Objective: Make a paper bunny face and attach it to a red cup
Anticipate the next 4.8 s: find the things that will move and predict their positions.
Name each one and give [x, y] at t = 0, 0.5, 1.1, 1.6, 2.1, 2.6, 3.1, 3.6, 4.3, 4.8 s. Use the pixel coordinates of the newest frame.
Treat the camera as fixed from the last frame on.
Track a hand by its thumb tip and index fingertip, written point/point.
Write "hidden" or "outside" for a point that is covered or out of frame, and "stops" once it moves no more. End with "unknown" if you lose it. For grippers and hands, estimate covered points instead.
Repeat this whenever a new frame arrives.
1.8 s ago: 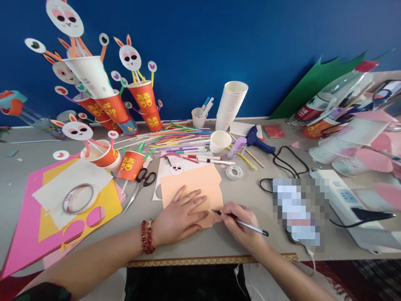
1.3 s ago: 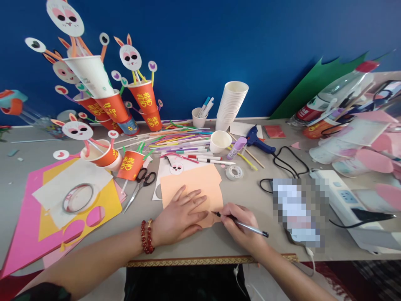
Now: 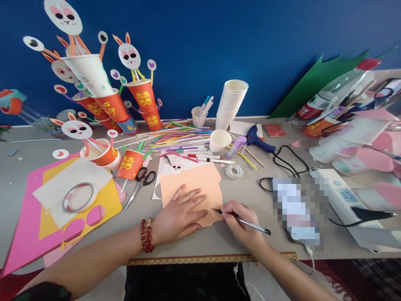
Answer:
right hand: [228, 212]/[228, 221] [227, 212]/[226, 220] [228, 212]/[227, 221] [227, 212]/[227, 220] [227, 212]/[227, 220] [229, 213]/[229, 221] [229, 214]/[231, 223] [229, 215]/[232, 225] [228, 217]/[234, 228] [232, 212]/[232, 221]

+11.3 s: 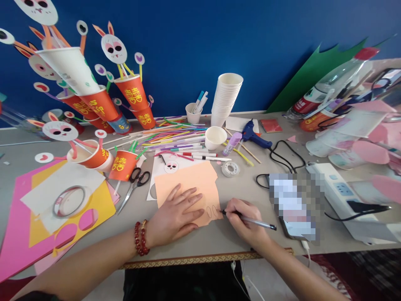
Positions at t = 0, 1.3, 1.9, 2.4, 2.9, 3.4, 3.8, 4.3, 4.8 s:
black pen: [249, 220] [250, 222] [249, 213] [248, 211] [242, 203] [219, 181] [217, 188] [221, 193] [219, 195]
black pen cap: [164, 159] [164, 159] [164, 159] [164, 159] [164, 159] [172, 168] [181, 179] [197, 195] [196, 195]
left hand: [197, 225]/[204, 213] [197, 225]/[205, 214] [196, 225]/[204, 214] [192, 226]/[197, 210] [139, 170]/[146, 170] [162, 162]/[164, 163] [180, 181]/[186, 179] [187, 196]/[193, 194] [183, 194]/[189, 194]
right hand: [230, 211]/[233, 220] [231, 215]/[235, 225] [230, 205]/[228, 207] [229, 201]/[228, 201] [223, 196]/[224, 194] [207, 181]/[204, 180] [208, 185]/[203, 185] [212, 181]/[209, 199] [210, 182]/[207, 203]

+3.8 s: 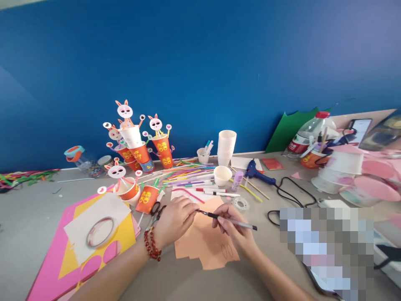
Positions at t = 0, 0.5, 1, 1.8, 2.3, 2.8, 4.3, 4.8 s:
black pen: [228, 220] [231, 224] [230, 226] hidden hidden hidden hidden [180, 191]
black pen cap: [196, 211] [210, 227] [210, 226] hidden hidden hidden hidden [176, 192]
white marker with red end: [209, 190] [209, 190] [209, 190] [209, 190] [209, 190] [208, 189] hidden [252, 250]
red marker cap: [199, 190] [199, 190] [199, 190] [199, 190] [199, 190] [196, 187] [199, 258] [212, 245]
left hand: [195, 212]/[200, 211] [202, 226]/[207, 225] [198, 223]/[203, 225] [175, 188]/[178, 187] [201, 189]/[201, 190] [197, 188]/[199, 190] [194, 252]/[194, 266] [207, 243]/[210, 247]
right hand: [219, 216]/[215, 216] [222, 211]/[222, 230] [220, 213]/[220, 236] [226, 204]/[228, 220] [231, 201]/[231, 217] [220, 203]/[222, 218] unknown

